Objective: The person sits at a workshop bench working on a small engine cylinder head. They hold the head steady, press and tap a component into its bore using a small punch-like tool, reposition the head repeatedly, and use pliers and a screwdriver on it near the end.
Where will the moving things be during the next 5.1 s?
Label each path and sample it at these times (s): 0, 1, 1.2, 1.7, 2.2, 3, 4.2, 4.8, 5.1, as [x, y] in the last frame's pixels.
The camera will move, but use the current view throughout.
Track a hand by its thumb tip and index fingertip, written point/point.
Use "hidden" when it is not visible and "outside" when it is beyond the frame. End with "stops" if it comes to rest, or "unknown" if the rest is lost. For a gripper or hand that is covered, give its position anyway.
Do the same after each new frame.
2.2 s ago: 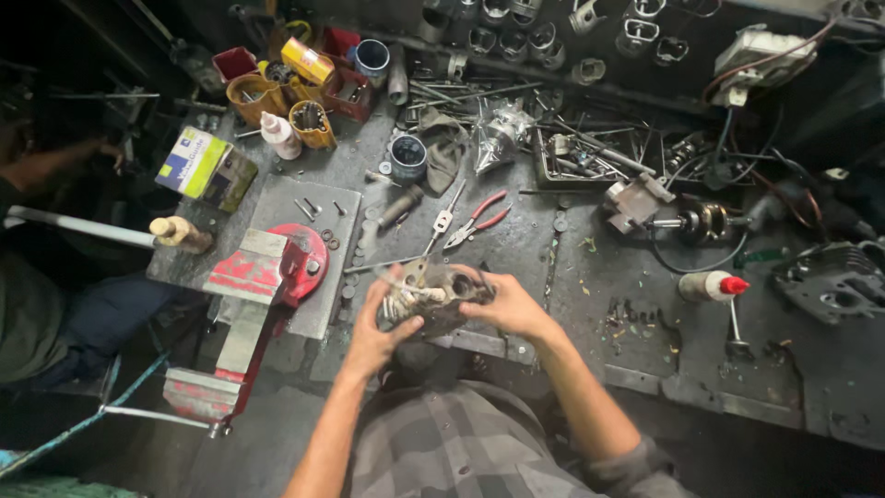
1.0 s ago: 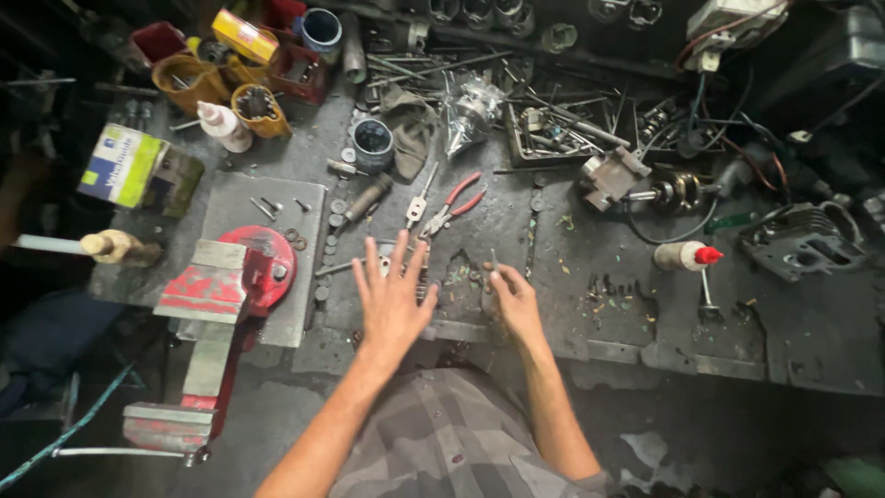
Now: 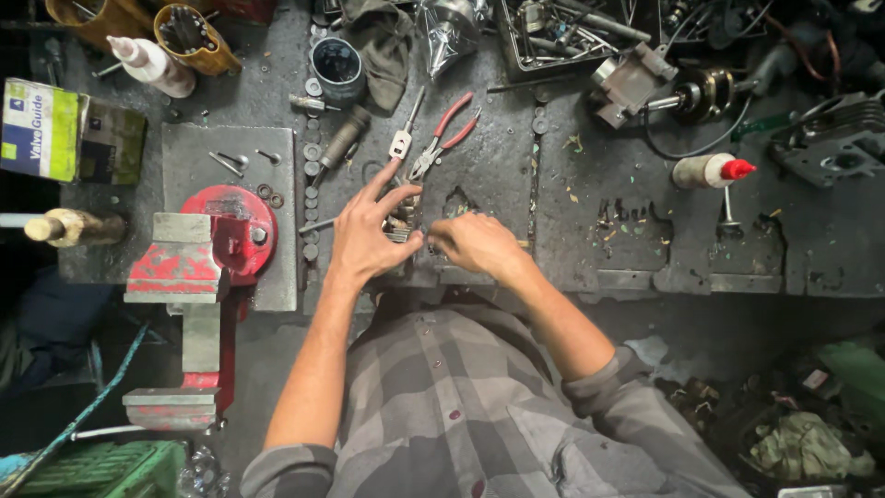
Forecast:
thin metal scraper tool: [473, 242] [470, 222] [472, 221] [476, 222] [470, 232] [467, 224] [426, 224] [426, 230] [426, 222]
left hand: [417, 236]/[416, 191] [412, 224]/[419, 173] [414, 220]/[420, 169] stops
right hand: [436, 243]/[434, 235] [431, 230]/[432, 224] [430, 229]/[430, 221] [436, 224]/[433, 216] [435, 244]/[437, 235] [435, 222]/[441, 214] [430, 225]/[436, 218] stops

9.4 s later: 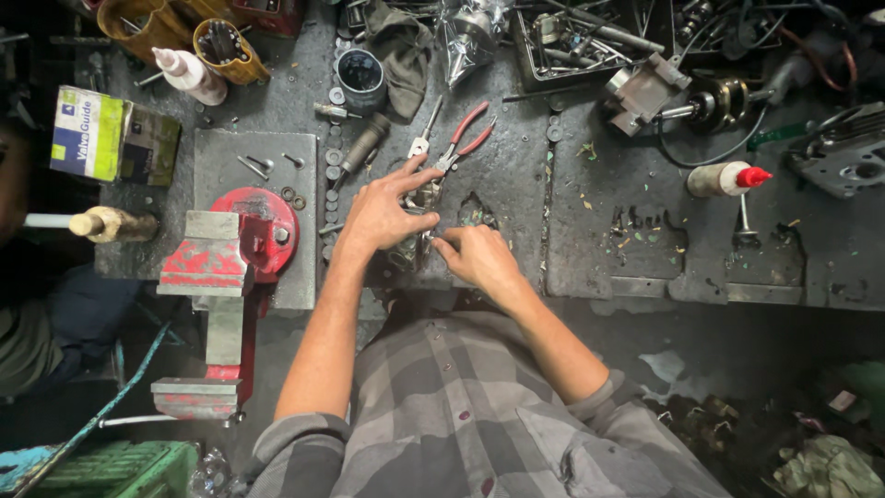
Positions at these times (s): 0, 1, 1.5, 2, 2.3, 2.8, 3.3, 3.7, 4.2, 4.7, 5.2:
thin metal scraper tool: [436, 239] [449, 240] [457, 235] [467, 225] [498, 228] [525, 241] [541, 231] [458, 230] [446, 236] [449, 239] [449, 245]
right hand: [435, 242]/[445, 241] [438, 246]/[447, 245] [445, 237]/[451, 232] [460, 243]/[458, 224] [521, 217]/[484, 208] [555, 289]/[513, 237] [540, 275]/[534, 223] [461, 242]/[457, 223] [453, 241]/[451, 236] [456, 239]/[455, 232] [453, 247]/[456, 239]

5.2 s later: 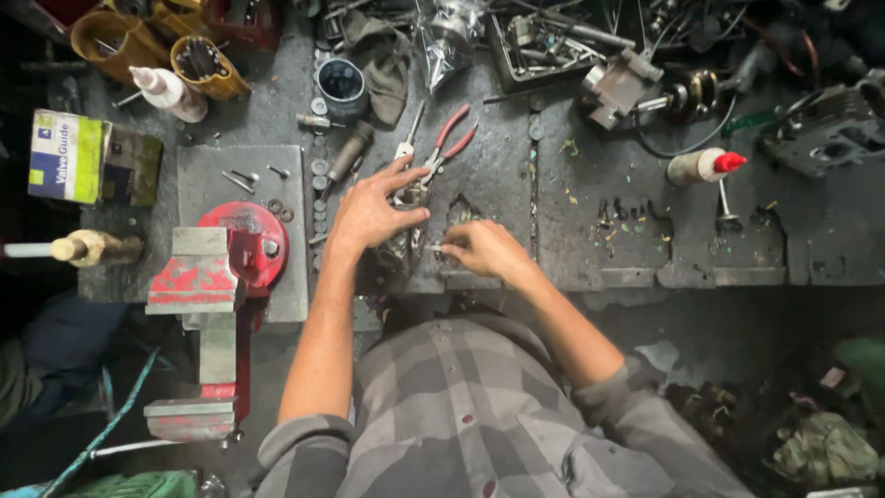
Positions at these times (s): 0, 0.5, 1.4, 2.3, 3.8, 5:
thin metal scraper tool: [440, 249] [435, 238] [439, 229] [445, 212] [433, 224] [437, 218]
left hand: [427, 220]/[427, 168] [426, 216]/[426, 166] [424, 212]/[424, 164] [399, 162]/[394, 156] [396, 191]/[407, 181] [395, 180]/[407, 171]
right hand: [444, 251]/[446, 243] [440, 240]/[441, 237] [447, 231]/[449, 227] [448, 214]/[448, 207] [433, 223]/[431, 221] [446, 219]/[450, 214]

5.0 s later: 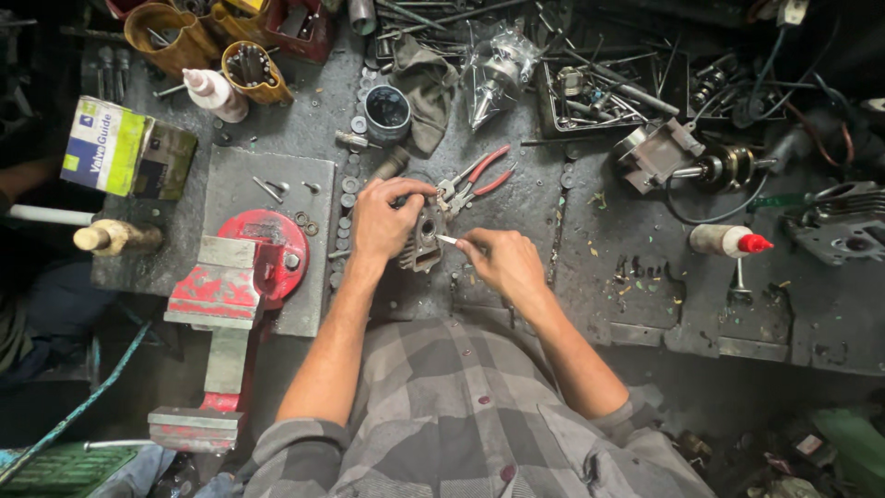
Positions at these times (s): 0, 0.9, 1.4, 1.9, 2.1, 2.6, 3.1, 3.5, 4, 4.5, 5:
thin metal scraper tool: [452, 241] [449, 241] [448, 244] [448, 239] [481, 196] [447, 241] [449, 241] [445, 243] [447, 245] [454, 238] [447, 240]
right hand: [461, 244]/[465, 238] [458, 246]/[463, 242] [455, 245]/[459, 239] [450, 239]/[452, 233] [483, 194]/[484, 187] [453, 242]/[452, 236] [452, 241]/[452, 238] [455, 246]/[457, 241] [460, 251]/[461, 244] [460, 243]/[463, 235] [457, 247]/[458, 243]

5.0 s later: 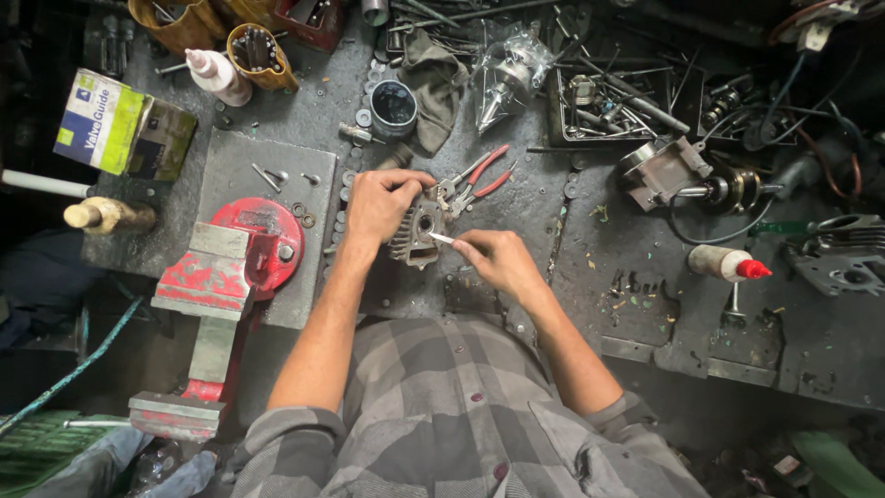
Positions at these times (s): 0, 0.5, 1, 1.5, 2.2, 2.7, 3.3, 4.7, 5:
small finned engine cylinder head: [419, 232] [418, 235] [416, 264] [417, 263] [418, 262] [414, 267] [413, 265] [409, 251] [410, 268]
thin metal scraper tool: [445, 239] [446, 241] [460, 261] [456, 258] [449, 257] [449, 267] [450, 261] [426, 256] [437, 268]
left hand: [415, 183]/[427, 176] [416, 187]/[428, 183] [434, 237]/[443, 228] [435, 233]/[443, 225] [436, 231]/[445, 224] [431, 241]/[441, 233] [427, 242]/[437, 232] [405, 208]/[418, 204] [421, 239]/[430, 233]
right hand: [455, 247]/[457, 243] [454, 248]/[460, 244] [460, 263]/[473, 265] [458, 265]/[474, 271] [450, 266]/[464, 270] [457, 275]/[465, 279] [451, 264]/[461, 263] [435, 259]/[436, 260] [443, 271]/[448, 267]

